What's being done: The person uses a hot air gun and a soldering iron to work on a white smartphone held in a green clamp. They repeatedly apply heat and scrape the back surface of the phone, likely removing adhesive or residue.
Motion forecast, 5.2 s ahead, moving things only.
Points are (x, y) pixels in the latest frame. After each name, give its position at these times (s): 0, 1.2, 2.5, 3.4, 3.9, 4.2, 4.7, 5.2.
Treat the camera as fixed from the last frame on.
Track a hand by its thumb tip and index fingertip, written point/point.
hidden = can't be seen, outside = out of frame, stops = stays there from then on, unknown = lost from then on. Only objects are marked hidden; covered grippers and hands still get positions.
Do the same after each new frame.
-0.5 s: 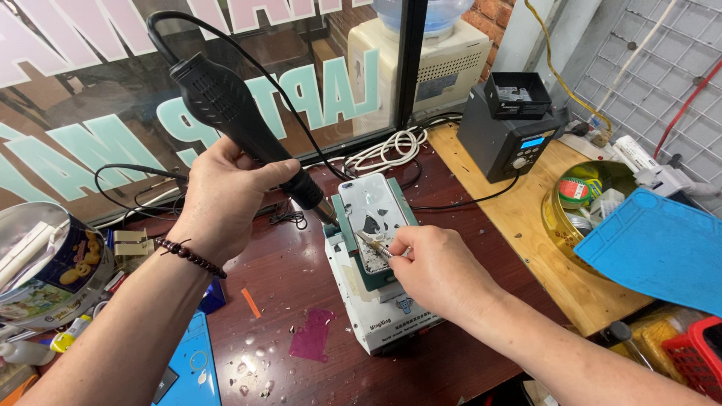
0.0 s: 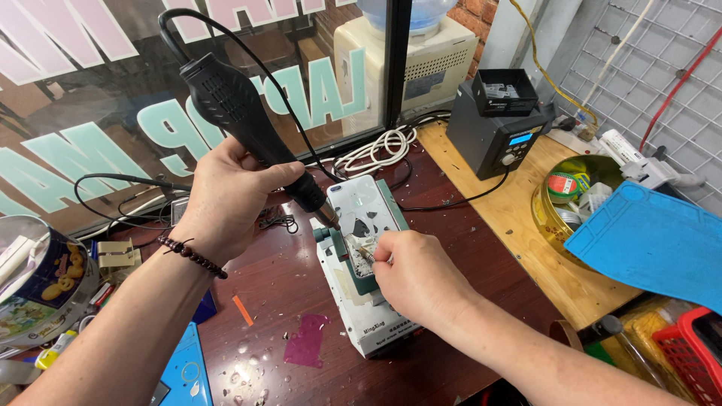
black hot air gun: (256, 132) (267, 131) (256, 124) (276, 125) (277, 123) (274, 124) (268, 124) (275, 121)
thin metal scraping tool: (367, 255) (370, 246) (362, 240) (365, 243) (364, 243) (367, 245) (364, 248) (363, 242)
left hand: (296, 167)/(289, 149) (304, 168)/(299, 149) (293, 159)/(288, 140) (313, 160)/(306, 144) (314, 161)/(307, 144) (310, 160)/(306, 143) stops

